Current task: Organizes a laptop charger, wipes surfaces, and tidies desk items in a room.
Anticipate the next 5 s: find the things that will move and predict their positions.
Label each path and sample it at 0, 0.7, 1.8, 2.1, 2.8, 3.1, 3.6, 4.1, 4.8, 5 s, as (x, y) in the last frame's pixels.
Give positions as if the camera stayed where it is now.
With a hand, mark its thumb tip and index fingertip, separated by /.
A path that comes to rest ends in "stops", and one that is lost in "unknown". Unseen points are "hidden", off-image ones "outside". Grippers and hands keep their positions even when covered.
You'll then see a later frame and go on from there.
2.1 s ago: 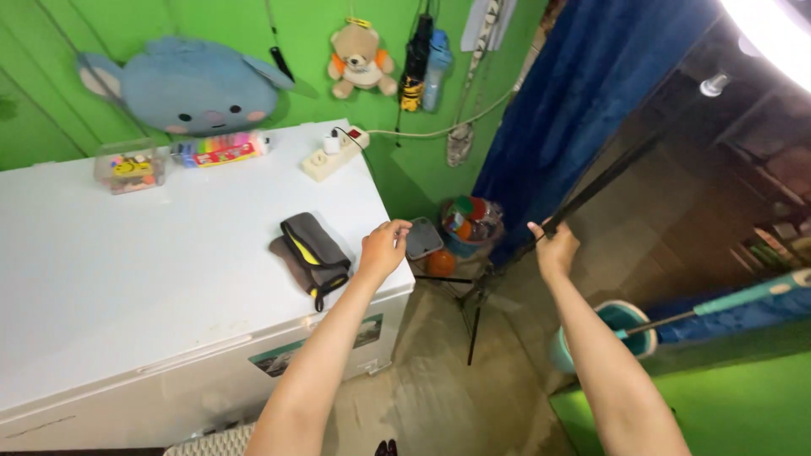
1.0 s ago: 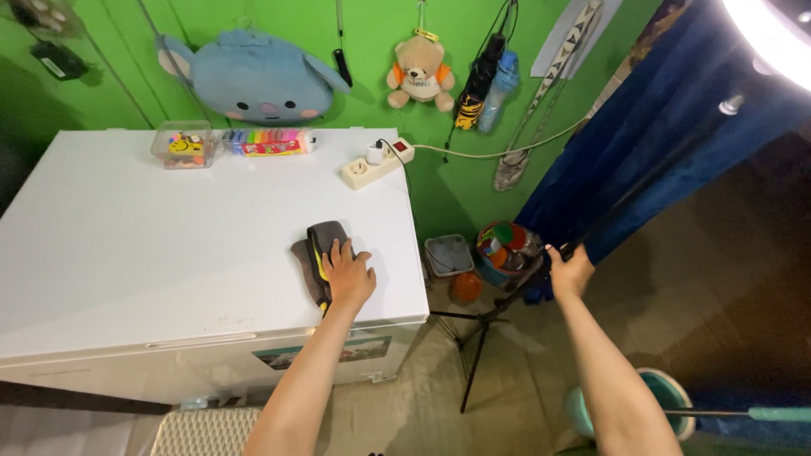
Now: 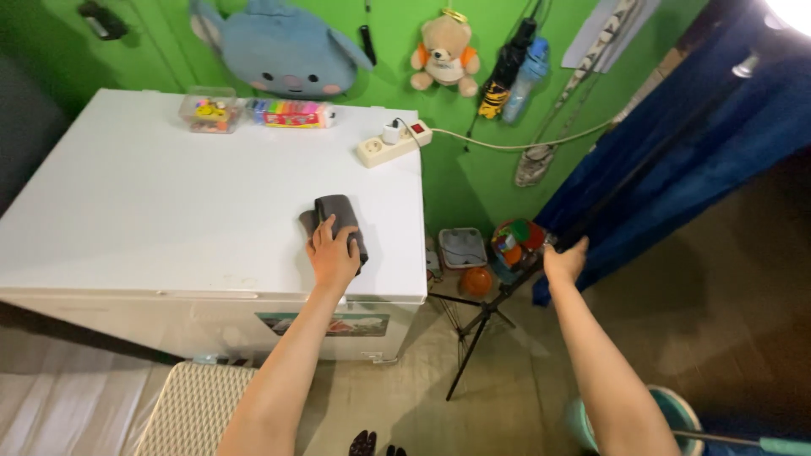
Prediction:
ring light on black tripod stand: (565, 241) (542, 248) stops
gray and yellow cleaning cloth: (333, 233) (325, 235) (307, 159) (302, 136) (311, 184) (316, 215) (354, 181) (357, 164) (385, 141) (389, 125)
cream power strip with white plug: (394, 143) (394, 143) (394, 143) (394, 143) (394, 143) (394, 143) (394, 143) (392, 138) (424, 109) (425, 98)
left hand: (353, 243)/(353, 230) (291, 249)/(285, 230) (252, 202)/(231, 180) (249, 197)/(229, 175) (251, 200)/(231, 178) (253, 202)/(233, 181) (275, 187)/(257, 170) (364, 152)/(345, 123) (395, 117)/(383, 97) (395, 102)/(388, 85)
right hand: (544, 242)/(577, 230) (315, 248)/(331, 207) (299, 170)/(300, 143) (292, 146)/(294, 120) (303, 205)/(297, 178) (309, 242)/(301, 213) (363, 198)/(351, 171) (354, 198)/(345, 170) (371, 159)/(366, 140) (372, 139)/(374, 118)

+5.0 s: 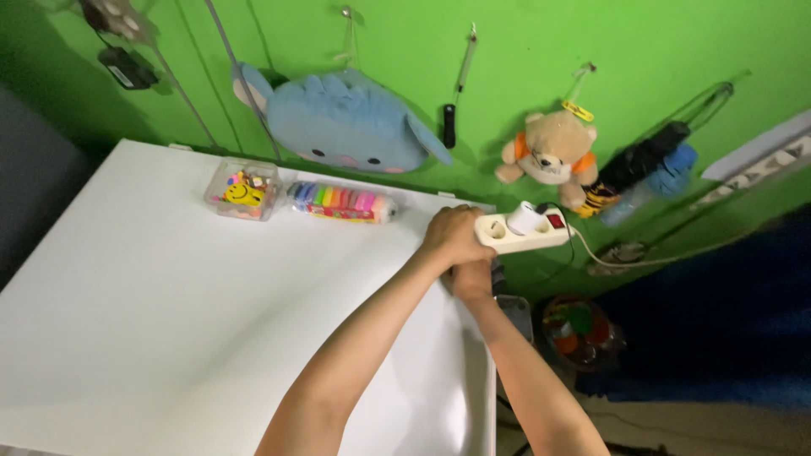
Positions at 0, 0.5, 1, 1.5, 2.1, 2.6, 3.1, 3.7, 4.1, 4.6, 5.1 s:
gray and yellow cleaning cloth: (474, 267) (475, 231) (446, 270) (449, 326) (452, 366) (450, 367) (451, 355) (456, 313) (461, 369) outside (394, 435)
cream power strip with white plug: (522, 229) (491, 216) (482, 204) (482, 238) (471, 238) (470, 237) (468, 236) stops
left hand: (491, 255)/(481, 223) (454, 238)/(452, 205) (447, 227)/(440, 192) (447, 260)/(444, 223) (444, 268)/(434, 237) (457, 274)/(434, 245) (455, 275)/(433, 240) (363, 283)/(347, 271) (349, 339)/(343, 319) (321, 398)/(322, 376) (312, 378)/(320, 363)
right hand: (446, 267)/(451, 239) (449, 223)/(457, 209) (429, 286)/(417, 260) (438, 351)/(416, 324) (445, 392)/(421, 365) (442, 394)/(417, 367) (451, 376)/(421, 352) (439, 332)/(427, 305) (443, 389)/(428, 357) outside (374, 437)/(372, 398)

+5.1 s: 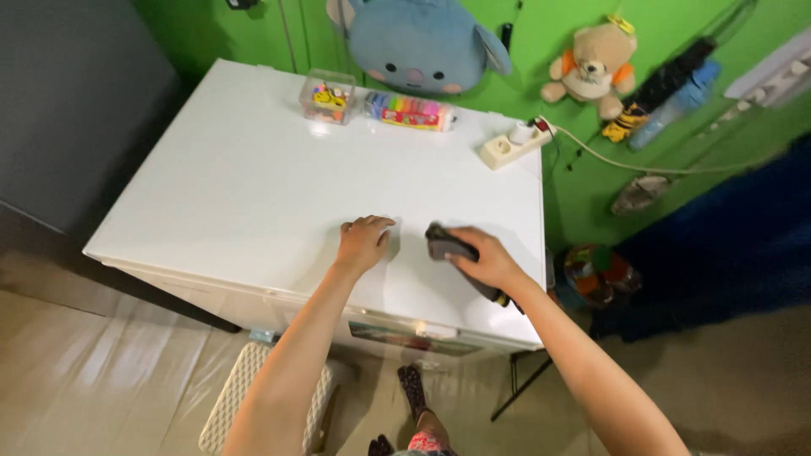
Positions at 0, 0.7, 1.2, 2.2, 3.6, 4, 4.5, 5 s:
gray and yellow cleaning cloth: (465, 260) (443, 152) (441, 149) (439, 153) (411, 173) (368, 233) (425, 110) (413, 101)
pack of rainbow-colored clay: (411, 111) (405, 98) (410, 95) (312, 67) stops
left hand: (385, 235)/(391, 226) (392, 111)/(395, 76) (395, 102)/(397, 74) (323, 85)/(310, 50) (277, 200)/(272, 183) (277, 199)/(271, 181) (264, 180)/(260, 174) (254, 173)/(248, 161)
right hand: (450, 260)/(446, 234) (426, 166)/(424, 134) (422, 166)/(419, 133) (421, 161)/(417, 132) (396, 189)/(384, 162) (361, 253)/(338, 231) (409, 109)/(410, 82) (396, 107)/(397, 79)

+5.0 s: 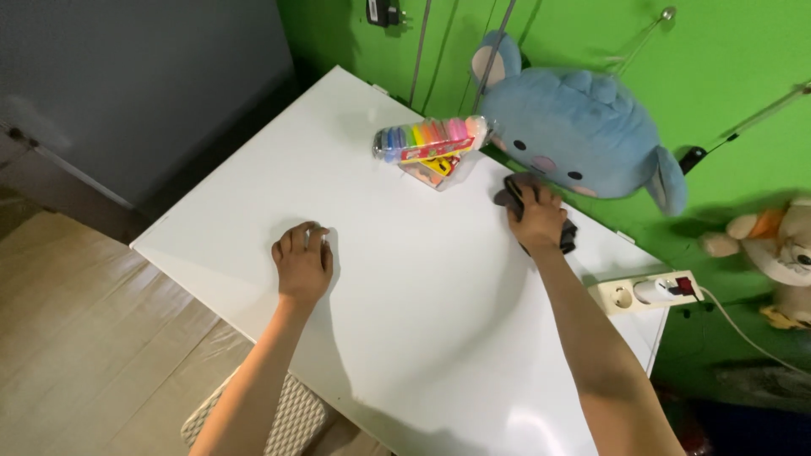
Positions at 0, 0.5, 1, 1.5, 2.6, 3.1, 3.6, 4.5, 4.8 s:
gray and yellow cleaning cloth: (533, 213) (485, 250) (451, 295) (513, 181) (511, 208) (485, 250) (414, 353) (421, 338) (412, 359)
left hand: (325, 248)/(324, 233) (324, 246)/(323, 232) (329, 249)/(328, 234) (328, 242)/(325, 225) (325, 248)/(323, 234) (316, 269)/(324, 249) (310, 329)/(308, 309) (344, 272)/(343, 253) (377, 236)/(378, 216)
right hand: (510, 210)/(524, 181) (463, 262)/(461, 228) (446, 302)/(429, 272) (494, 179)/(505, 145) (492, 195)/(504, 165) (463, 263)/(460, 230) (387, 380)/(375, 343) (403, 366)/(386, 328) (435, 239)/(432, 209)

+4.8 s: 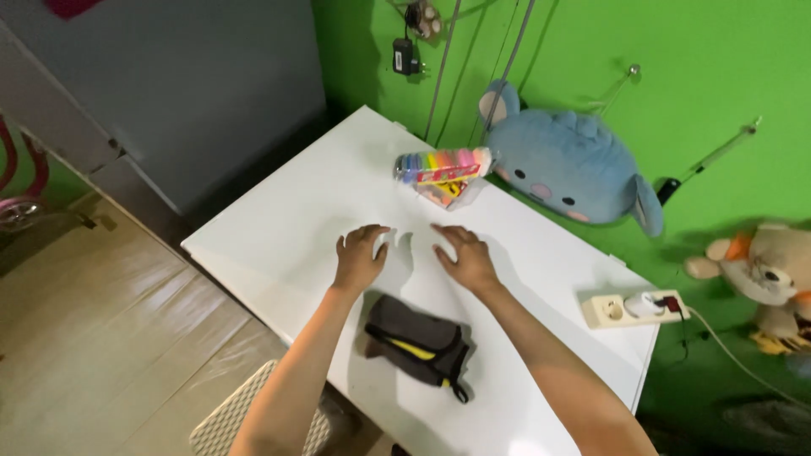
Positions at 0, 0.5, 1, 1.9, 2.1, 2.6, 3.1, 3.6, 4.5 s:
gray and yellow cleaning cloth: (416, 345) (416, 345) (416, 345) (416, 345) (416, 345) (416, 345) (416, 345) (416, 345) (450, 208)
pack of rainbow-colored clay: (442, 166) (442, 166) (469, 208) (556, 268) (548, 260) (484, 236) (513, 257) (514, 246) (514, 246)
clear plastic box with smiley sticker: (447, 189) (446, 195) (472, 228) (553, 288) (550, 285) (551, 284) (548, 283) (549, 274) (549, 274)
left hand: (385, 248)/(387, 231) (377, 239)/(379, 223) (413, 206)/(404, 189) (518, 285)/(519, 246) (516, 274)/(508, 246) (466, 264)/(451, 241) (498, 300)/(490, 257) (473, 265)/(450, 229) (328, 255)/(328, 241)
right hand: (434, 251)/(433, 226) (457, 209)/(458, 200) (488, 250)/(486, 240) (563, 319)/(572, 303) (562, 315)/(579, 298) (556, 309)/(576, 299) (556, 308)/(570, 298) (507, 303)/(517, 287) (438, 209)/(454, 172)

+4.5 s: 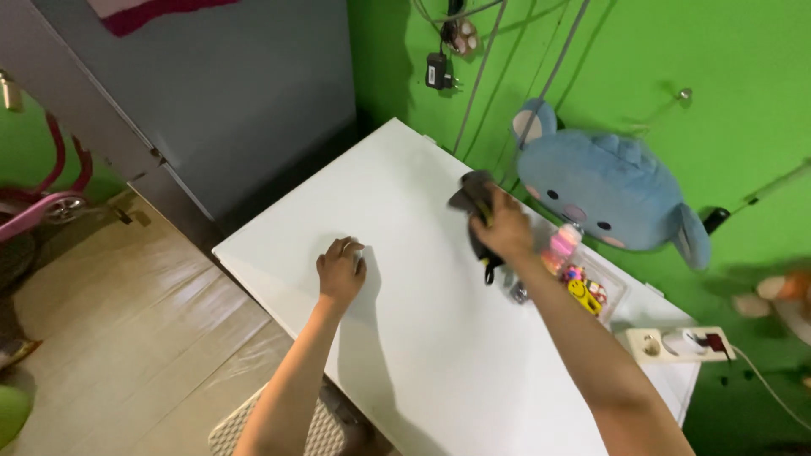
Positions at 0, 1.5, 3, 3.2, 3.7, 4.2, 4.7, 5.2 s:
gray and yellow cleaning cloth: (483, 220) (446, 259) (455, 214) (477, 193) (475, 187) (441, 213) (393, 242) (328, 275)
left hand: (359, 262)/(360, 248) (318, 259)/(319, 249) (279, 253)/(270, 242) (280, 253)/(267, 239) (278, 253)/(265, 239) (279, 256)/(266, 243) (254, 251)/(240, 236) (223, 251)/(225, 240)
right hand: (472, 221)/(490, 184) (426, 266)/(427, 237) (431, 214)/(437, 185) (454, 188)/(462, 160) (449, 181)/(457, 156) (414, 209)/(416, 185) (363, 245)/(360, 217) (296, 288)/(286, 257)

